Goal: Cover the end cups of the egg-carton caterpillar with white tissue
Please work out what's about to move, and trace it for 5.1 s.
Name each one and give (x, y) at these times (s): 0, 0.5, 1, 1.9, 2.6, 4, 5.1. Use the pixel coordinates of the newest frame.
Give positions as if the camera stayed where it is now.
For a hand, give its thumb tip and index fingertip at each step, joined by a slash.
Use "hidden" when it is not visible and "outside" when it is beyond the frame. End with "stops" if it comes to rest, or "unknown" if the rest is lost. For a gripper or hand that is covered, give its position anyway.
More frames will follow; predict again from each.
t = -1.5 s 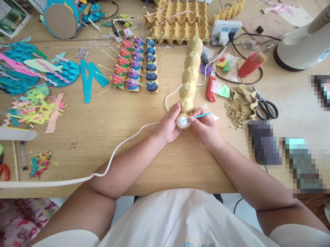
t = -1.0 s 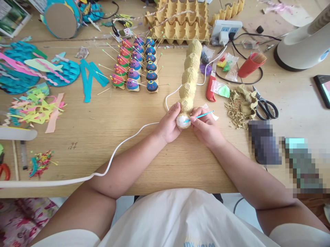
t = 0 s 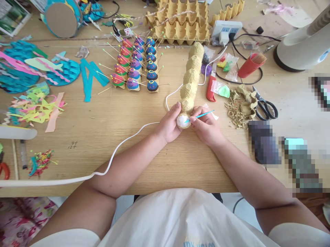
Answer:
yellow egg-carton strip: (191, 83) (191, 82) (191, 81) (189, 81) (181, 84) (183, 82) (182, 81)
thin blue sculpting tool: (200, 116) (200, 116) (199, 118) (199, 119) (201, 121) (201, 126) (202, 126)
left hand: (181, 95)/(191, 101) (182, 96)/(191, 101) (181, 94)/(191, 100) (182, 95)/(189, 99) (183, 94)/(181, 102) (186, 97)/(182, 106) (188, 98)/(182, 109)
right hand: (191, 115)/(196, 116) (190, 116)/(196, 118) (189, 116)/(195, 118) (189, 117)/(193, 119) (188, 119)/(192, 120) stops

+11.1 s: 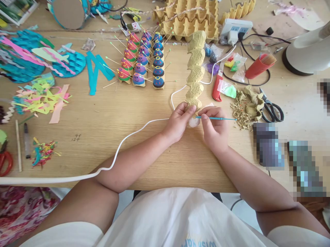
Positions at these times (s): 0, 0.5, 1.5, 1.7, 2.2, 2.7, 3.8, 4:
yellow egg-carton strip: (195, 77) (195, 76) (197, 75) (197, 75) (197, 75) (197, 76) (193, 87) (193, 87)

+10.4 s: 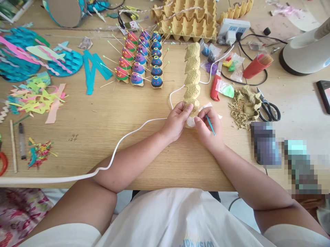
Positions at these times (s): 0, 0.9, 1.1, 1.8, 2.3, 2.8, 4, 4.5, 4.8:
yellow egg-carton strip: (192, 82) (190, 85) (190, 85) (191, 82) (194, 81) (189, 87) (190, 89) stops
thin blue sculpting tool: (210, 123) (208, 122) (207, 122) (209, 118) (208, 120) (210, 120) (205, 121) (206, 122) (213, 113)
small clear bag with white material: (210, 106) (210, 106) (210, 106) (210, 106) (210, 106) (210, 106) (210, 106) (206, 112) (208, 111)
left hand: (197, 97)/(189, 108) (193, 96)/(188, 107) (193, 96)/(187, 107) (188, 92)/(189, 99) (192, 94)/(188, 105) (187, 90)/(188, 99) (185, 97)/(184, 99) (183, 96)/(180, 96) (181, 97)/(179, 96)
right hand: (194, 113)/(201, 117) (193, 115)/(200, 115) (191, 115)/(199, 114) (198, 107)/(201, 112) (195, 112)/(201, 114) (199, 107)/(201, 114) (199, 117)/(203, 115) (203, 115)/(206, 114) (211, 111)/(214, 103)

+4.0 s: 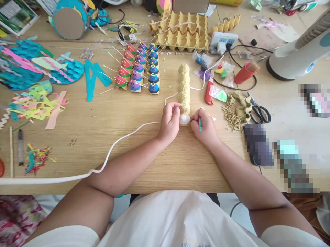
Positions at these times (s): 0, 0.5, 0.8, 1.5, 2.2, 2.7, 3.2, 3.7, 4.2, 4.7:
thin blue sculpting tool: (200, 123) (201, 125) (208, 116) (208, 115) (207, 122) (221, 120) (228, 119) hidden hidden hidden
small clear bag with white material: (210, 115) (198, 115) (201, 114) (202, 108) (197, 112) (200, 111) (211, 101) (242, 91) hidden hidden
left hand: (180, 102)/(180, 103) (179, 101)/(176, 101) (176, 101)/(175, 101) (187, 107)/(188, 106) (189, 110)/(193, 107) (189, 110)/(192, 108) (166, 101)/(180, 95) (199, 108)/(206, 99) unknown
right hand: (194, 120)/(198, 118) (198, 119)/(200, 117) (206, 114)/(208, 107) (199, 111)/(208, 106) (197, 116)/(205, 110) (209, 102)/(201, 106) (218, 96)/(209, 101) (243, 97)/(219, 83) unknown

